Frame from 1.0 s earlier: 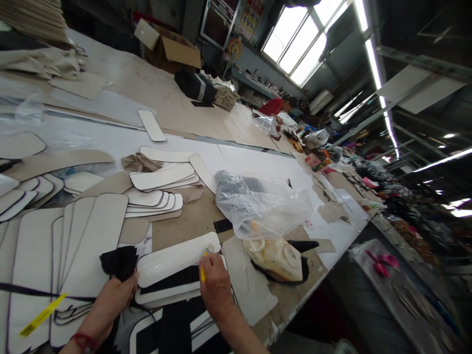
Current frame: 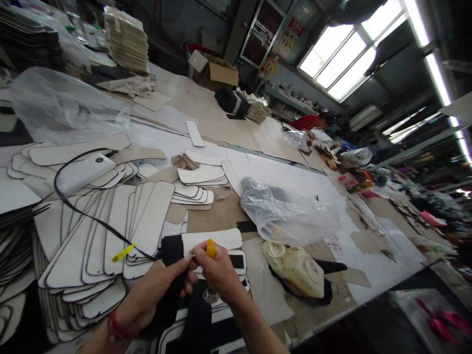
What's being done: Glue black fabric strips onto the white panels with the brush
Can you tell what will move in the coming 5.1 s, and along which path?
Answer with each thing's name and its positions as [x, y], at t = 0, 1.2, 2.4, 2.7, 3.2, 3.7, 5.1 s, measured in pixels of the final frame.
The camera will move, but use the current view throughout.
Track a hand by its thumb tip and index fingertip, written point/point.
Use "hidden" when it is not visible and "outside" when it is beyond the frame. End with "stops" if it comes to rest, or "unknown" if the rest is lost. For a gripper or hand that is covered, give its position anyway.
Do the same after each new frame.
yellow-handled brush: [211, 252] [208, 256] [220, 262] [204, 261] [216, 252] [202, 237] [223, 241]
bundle of black fabric strips: [171, 275] [168, 270] [165, 256] [179, 253] [169, 247] [160, 242] [166, 237]
black fabric strip: hidden [187, 258] [197, 258] [201, 275] [203, 267] [200, 246] [204, 244]
left hand: [194, 255]/[196, 269] [190, 259]/[192, 247] [186, 259]/[186, 256] [195, 267]/[195, 263] unknown
right hand: [194, 251]/[196, 260] [192, 256]/[201, 267] [222, 259]/[213, 256] [198, 264]/[186, 254] [209, 258]/[213, 263] [200, 240]/[201, 242] [221, 245]/[224, 245]

